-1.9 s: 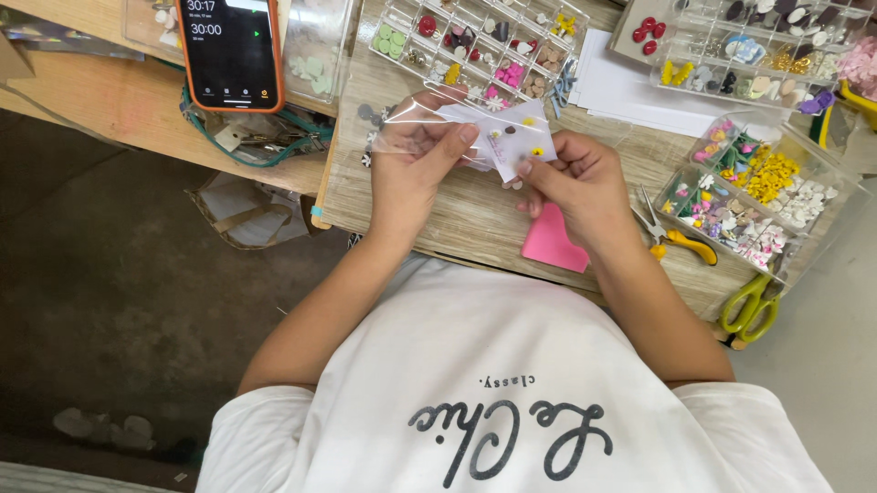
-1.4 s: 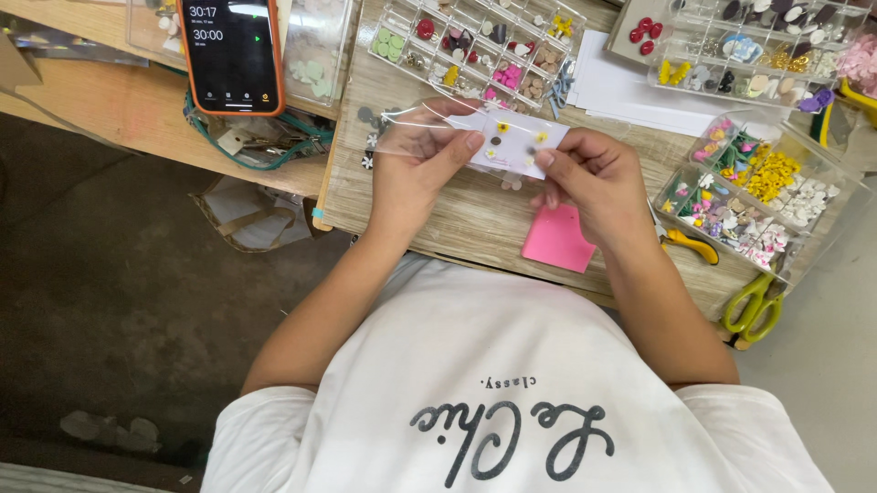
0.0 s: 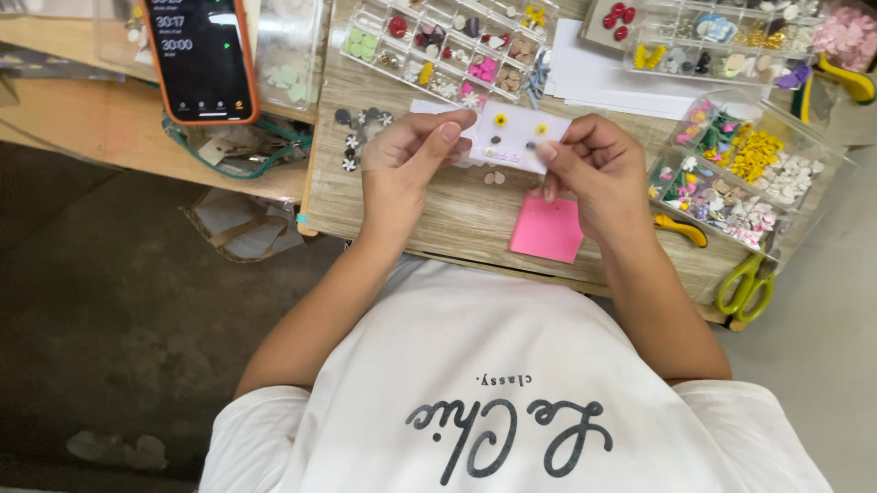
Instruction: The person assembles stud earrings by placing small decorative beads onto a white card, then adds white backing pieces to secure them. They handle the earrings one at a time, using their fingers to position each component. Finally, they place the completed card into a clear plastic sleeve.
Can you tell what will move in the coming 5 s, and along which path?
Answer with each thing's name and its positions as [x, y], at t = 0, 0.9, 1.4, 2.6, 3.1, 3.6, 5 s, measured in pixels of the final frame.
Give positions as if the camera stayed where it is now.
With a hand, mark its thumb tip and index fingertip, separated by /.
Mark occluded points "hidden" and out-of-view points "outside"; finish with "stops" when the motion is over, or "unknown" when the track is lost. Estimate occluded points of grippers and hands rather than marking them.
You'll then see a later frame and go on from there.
white card with stud earrings: [519, 138] [601, 147] [625, 152] [621, 167] [621, 163] [612, 179] [530, 168]
clear plastic sleeve: [459, 137] [609, 152] [631, 157] [627, 169] [624, 166] [617, 182] [559, 199]
left hand: [454, 122]/[462, 115] [556, 116]/[575, 118] [598, 136]/[625, 161] [620, 165]/[629, 103] [622, 183]/[626, 122] [621, 185]/[630, 142] [549, 161]/[554, 138]
right hand: [546, 149]/[553, 147] [627, 179]/[624, 190] [645, 184]/[657, 180] [683, 205]/[646, 206] [639, 209]/[667, 171] [642, 215]/[645, 210] [578, 242]/[574, 235]

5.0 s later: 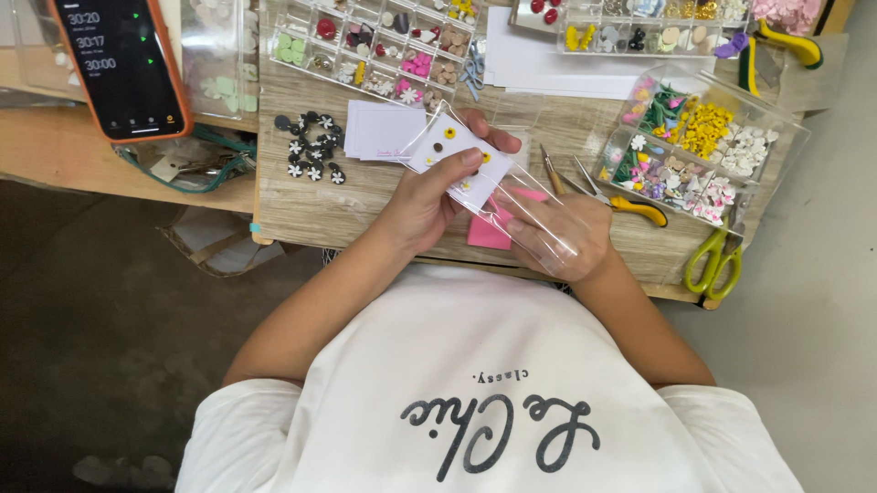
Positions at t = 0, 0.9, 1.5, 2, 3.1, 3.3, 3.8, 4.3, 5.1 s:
white card with stud earrings: [459, 162] [439, 183] [437, 222] [434, 235] [429, 242] [445, 244] [626, 270] [725, 302] [724, 294]
clear plastic sleeve: [491, 190] [476, 201] [437, 208] [435, 219] [444, 218] [453, 227] [635, 261] [734, 297] [735, 287]
thin clear adhesive liner strip: hidden hidden hidden hidden [503, 150] [516, 171] [714, 269] hidden hidden
left hand: [476, 153]/[484, 130] [383, 141]/[476, 165] [442, 166]/[448, 134] [434, 158]/[432, 123] [448, 179]/[460, 149] [467, 182]/[480, 159] [670, 216]/[695, 197] [761, 268]/[801, 244] [752, 265]/[775, 240]
right hand: [514, 232]/[506, 225] [494, 215]/[499, 199] [447, 179]/[456, 164] [463, 149]/[498, 121] [541, 125]/[544, 135] [562, 144]/[561, 146] [736, 274]/[730, 269] [792, 328]/[824, 319] [803, 295]/[772, 271]

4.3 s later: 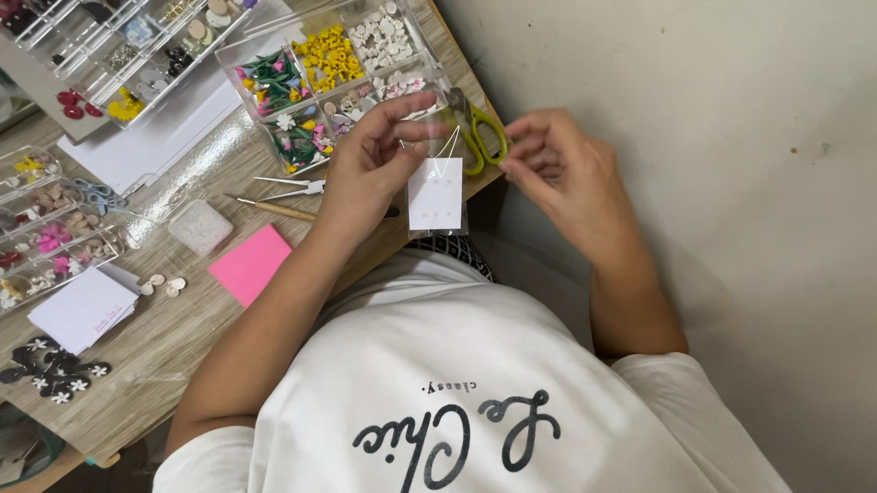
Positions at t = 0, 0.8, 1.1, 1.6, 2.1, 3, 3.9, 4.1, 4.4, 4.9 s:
white card with stud earrings: [436, 193] [424, 191] [427, 183] [432, 190] [396, 223] [331, 160] [342, 178] [291, 165] [236, 195] [104, 319]
clear plastic sleeve: [437, 183] [425, 178] [427, 178] [434, 191] [396, 223] [335, 165] [344, 180] [292, 166] [236, 195] [102, 316]
left hand: [428, 144]/[432, 98] [417, 149]/[413, 113] [415, 149]/[417, 117] [398, 161]/[412, 152] [381, 212]/[439, 212] [326, 161]/[345, 98] [334, 174]/[364, 131] [269, 158]/[301, 108] [247, 207]/[213, 142] [36, 348]/outside
right hand: [503, 164]/[512, 135] [461, 141]/[442, 136] [447, 148]/[442, 139] [444, 138]/[439, 131] [387, 181]/[367, 176] [381, 156]/[393, 162] [375, 135]/[423, 157] [353, 190]/[396, 183] [273, 237]/[262, 183] [113, 310]/[132, 309]

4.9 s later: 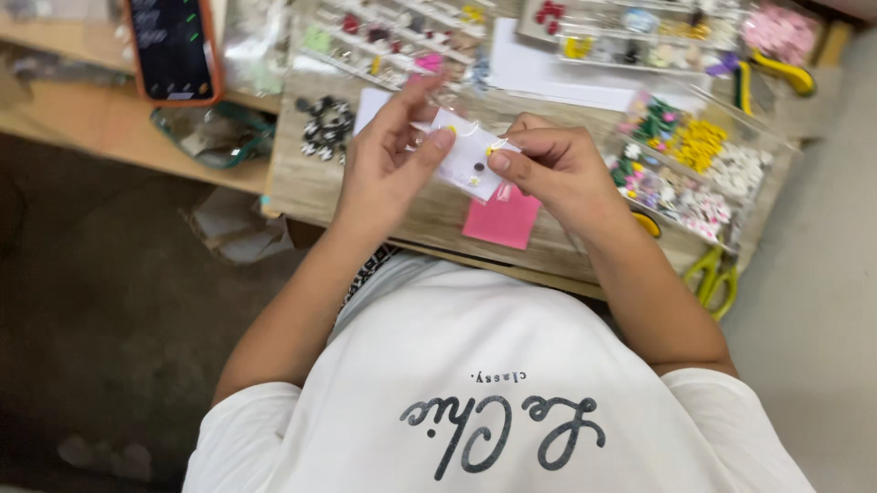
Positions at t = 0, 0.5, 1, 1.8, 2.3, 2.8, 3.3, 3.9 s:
white card with stud earrings: [469, 155] [293, 152] [86, 226] [66, 243] hidden hidden hidden hidden
clear plastic sleeve: [470, 152] [292, 149] [84, 225] [66, 243] hidden hidden hidden hidden
thin clear adhesive liner strip: hidden hidden hidden [81, 209] [81, 231] [162, 200] hidden hidden
left hand: [447, 136]/[444, 81] [225, 151]/[247, 133] [12, 252]/[18, 231] [45, 269]/[4, 268] [62, 245]/[28, 229] [154, 207]/[152, 205] [257, 179]/[278, 160] [381, 146]/[366, 141]
right hand: [491, 159]/[485, 167] [321, 115]/[329, 121] [95, 194]/[110, 194] [69, 194]/[54, 178] [92, 220]/[51, 199] [161, 184]/[139, 164] [334, 142]/[324, 129] [537, 106]/[531, 93]

